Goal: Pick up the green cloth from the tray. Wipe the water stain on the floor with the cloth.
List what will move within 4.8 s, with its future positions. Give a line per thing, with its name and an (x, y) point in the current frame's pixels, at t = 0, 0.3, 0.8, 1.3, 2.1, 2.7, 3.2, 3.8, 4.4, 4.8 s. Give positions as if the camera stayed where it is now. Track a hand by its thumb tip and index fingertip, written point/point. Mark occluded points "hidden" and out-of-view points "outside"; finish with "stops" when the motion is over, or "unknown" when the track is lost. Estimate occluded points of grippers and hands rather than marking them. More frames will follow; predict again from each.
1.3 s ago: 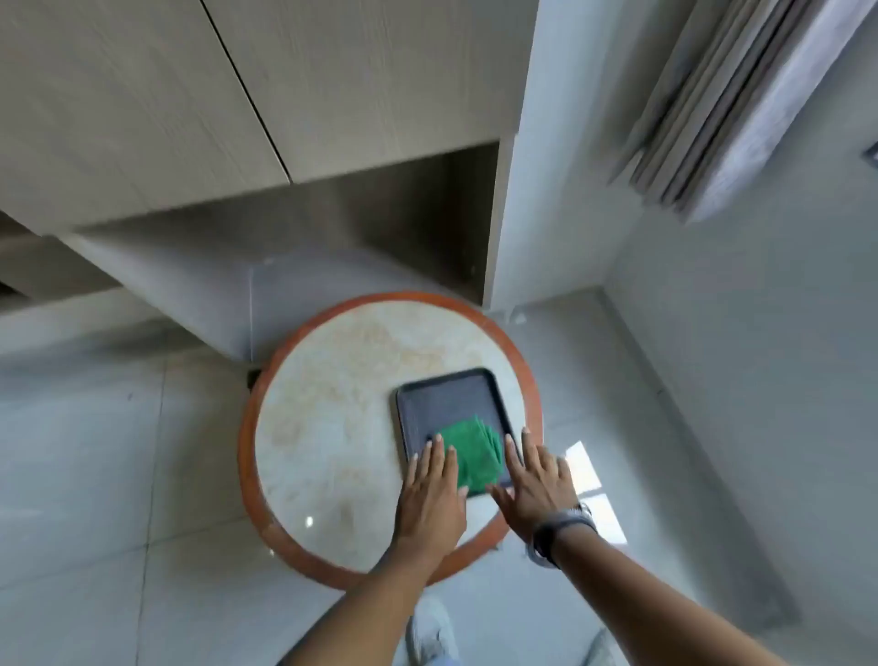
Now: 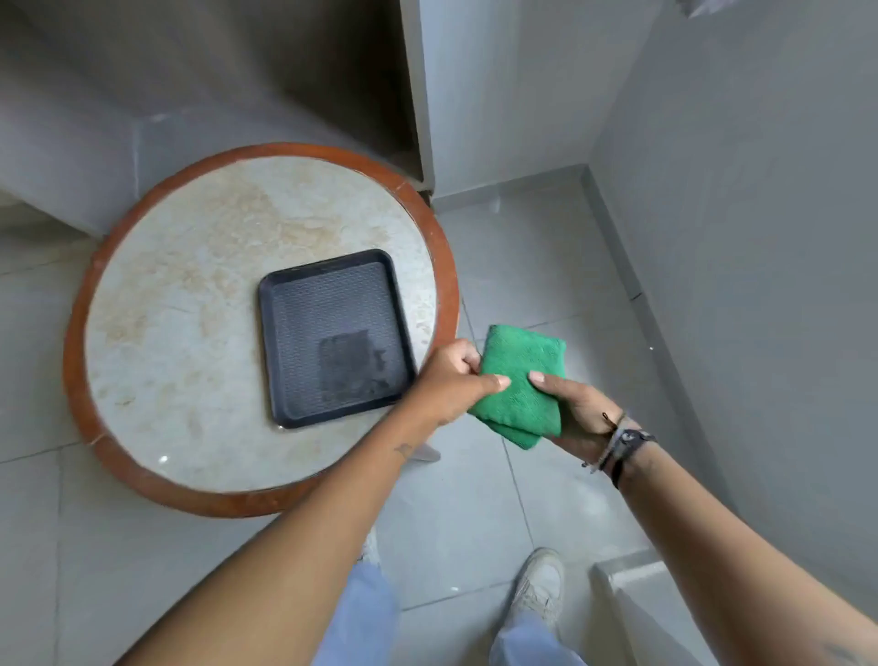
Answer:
folded green cloth: (521, 384) (597, 404) (519, 402) (517, 387) (540, 381) (555, 384) (556, 370) (526, 370) (530, 418) (528, 431)
left hand: (511, 384)/(490, 374) (513, 464)/(485, 404) (478, 456)/(466, 391) (481, 458)/(468, 391) (482, 458)/(467, 391) (483, 458)/(467, 391) (484, 459)/(467, 390) (483, 458)/(468, 391) (483, 457)/(467, 390) (494, 429)/(470, 397)
right hand: (532, 380)/(507, 372) (594, 408)/(601, 403) (497, 429)/(520, 409) (488, 404)/(506, 379) (511, 390)/(533, 374) (520, 389)/(549, 375) (525, 379)/(548, 365) (501, 381)/(519, 363) (512, 431)/(523, 412) (532, 429)/(528, 421)

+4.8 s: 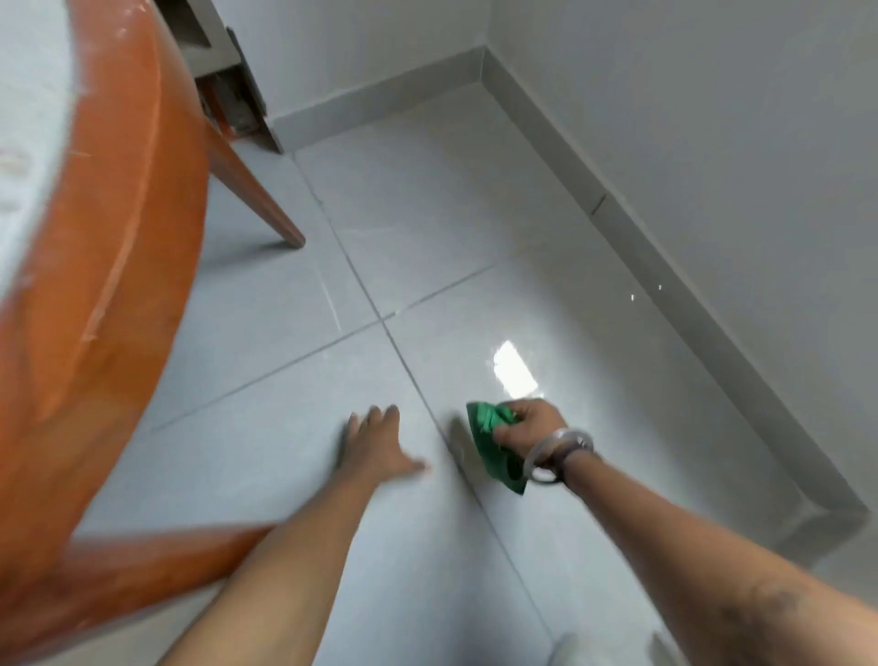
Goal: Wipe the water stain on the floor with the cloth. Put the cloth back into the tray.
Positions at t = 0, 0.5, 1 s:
folded green cloth: (497, 441) hidden outside

